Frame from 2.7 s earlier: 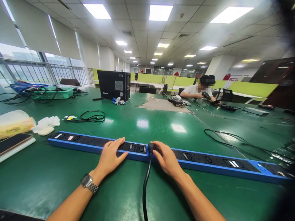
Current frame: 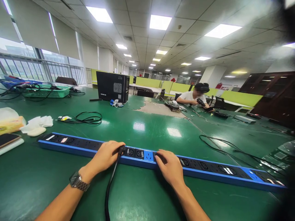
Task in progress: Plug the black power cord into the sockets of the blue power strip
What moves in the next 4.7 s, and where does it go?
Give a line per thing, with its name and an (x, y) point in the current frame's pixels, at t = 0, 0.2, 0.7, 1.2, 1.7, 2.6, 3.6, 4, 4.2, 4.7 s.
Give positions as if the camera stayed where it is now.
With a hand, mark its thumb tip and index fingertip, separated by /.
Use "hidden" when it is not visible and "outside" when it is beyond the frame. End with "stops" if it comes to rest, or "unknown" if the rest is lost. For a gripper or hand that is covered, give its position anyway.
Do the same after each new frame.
black power cord with plug: (121, 150) (121, 152) (131, 146) (150, 155) (151, 156) (122, 151) (152, 153) (150, 156) stops
left hand: (122, 151)/(126, 146) (121, 156)/(123, 139) (120, 157)/(122, 138) (121, 160)/(122, 140) (148, 165)/(152, 151) (119, 151)/(128, 147) (122, 160)/(123, 137) (122, 158)/(124, 139) (123, 158)/(124, 140) (128, 155)/(129, 143)
right hand: (158, 156)/(157, 154) (155, 157)/(154, 151) (128, 146)/(129, 139) (147, 156)/(147, 149) (148, 162)/(153, 149) (158, 151)/(158, 155) (150, 154)/(150, 149) (150, 158)/(147, 151) (149, 159)/(148, 150) (152, 162)/(154, 151)

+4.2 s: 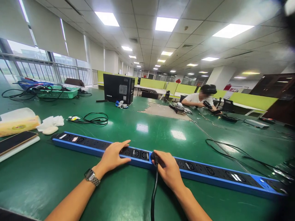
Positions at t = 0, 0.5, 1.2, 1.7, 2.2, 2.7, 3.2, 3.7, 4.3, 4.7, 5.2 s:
black power cord with plug: (155, 157) (156, 158) (144, 147) (128, 150) (126, 151) (159, 152) (155, 156) (154, 152) (126, 149) (125, 151) (128, 151)
left hand: (129, 158)/(130, 141) (134, 156)/(135, 144) (142, 148)/(145, 141) (128, 152)/(131, 146) (119, 151)/(126, 139) (120, 149)/(125, 140) (124, 150)/(128, 143) (152, 153)/(157, 146) (127, 150)/(132, 146) (127, 159)/(129, 138) (124, 157)/(128, 137)
right hand: (155, 161)/(153, 151) (157, 164)/(159, 152) (155, 165)/(160, 152) (155, 165)/(160, 152) (127, 157)/(128, 145) (155, 152)/(156, 149) (154, 159)/(153, 152) (161, 167)/(166, 154) (162, 166)/(166, 154) (135, 157)/(139, 144) (125, 150)/(125, 148)

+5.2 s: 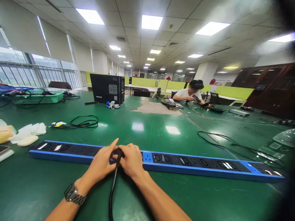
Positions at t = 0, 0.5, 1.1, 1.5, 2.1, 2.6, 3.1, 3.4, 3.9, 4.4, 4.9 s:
black power cord with plug: (119, 154) (150, 151) (148, 158) (148, 158) (119, 152) (116, 151) (136, 145) (152, 153) (151, 154) (148, 156) (148, 157)
left hand: (115, 161)/(118, 139) (120, 161)/(118, 139) (131, 162)/(132, 150) (148, 157)/(152, 150) (120, 154)/(121, 147) (118, 153)/(118, 149) (121, 161)/(120, 142) (122, 160)/(121, 142) (122, 160)/(121, 144) (122, 158)/(121, 144) (141, 165)/(143, 151)
right hand: (115, 154)/(115, 151) (143, 151)/(143, 145) (145, 162)/(148, 146) (150, 167)/(156, 151) (149, 170)/(156, 151) (128, 164)/(131, 149) (130, 146)/(134, 141) (147, 152)/(149, 153) (144, 153)/(147, 156) (141, 157)/(144, 153) (146, 165)/(148, 150)

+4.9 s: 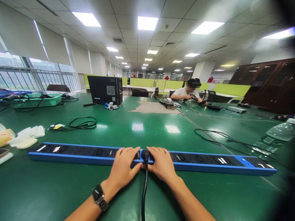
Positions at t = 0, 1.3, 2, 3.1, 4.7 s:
black power cord with plug: (146, 155) (116, 153) (136, 142) (147, 156) (116, 153)
left hand: (139, 163)/(140, 149) (117, 155)/(121, 149) (117, 161)/(115, 138) (144, 159)/(150, 150) unknown
right hand: (144, 162)/(146, 148) (143, 164)/(146, 149) (133, 143)/(134, 136) (145, 165)/(147, 147) (142, 163)/(147, 149)

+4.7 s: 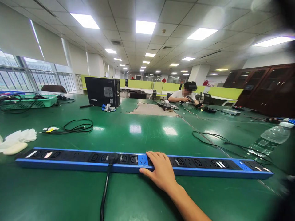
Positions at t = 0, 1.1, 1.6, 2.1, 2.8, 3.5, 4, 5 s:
black power cord with plug: (112, 159) (112, 159) (112, 159) (112, 159) (129, 155) (176, 153) (176, 160) (144, 160)

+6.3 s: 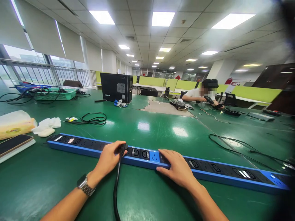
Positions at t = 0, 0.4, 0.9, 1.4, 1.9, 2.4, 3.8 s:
black power cord with plug: (123, 149) (126, 149) (125, 149) (127, 151) (161, 150) (156, 156) (189, 162)
left hand: (126, 149)/(126, 144) (129, 151)/(130, 147) (127, 152)/(130, 148) (124, 157)/(131, 147) (127, 162)/(129, 142) (140, 159)/(141, 146) (157, 168)/(152, 148)
right hand: (159, 167)/(158, 150) (155, 165)/(154, 150) (128, 162)/(128, 145) (126, 158)/(128, 143) (155, 150)/(155, 145) (161, 165)/(163, 145) (183, 162)/(181, 156)

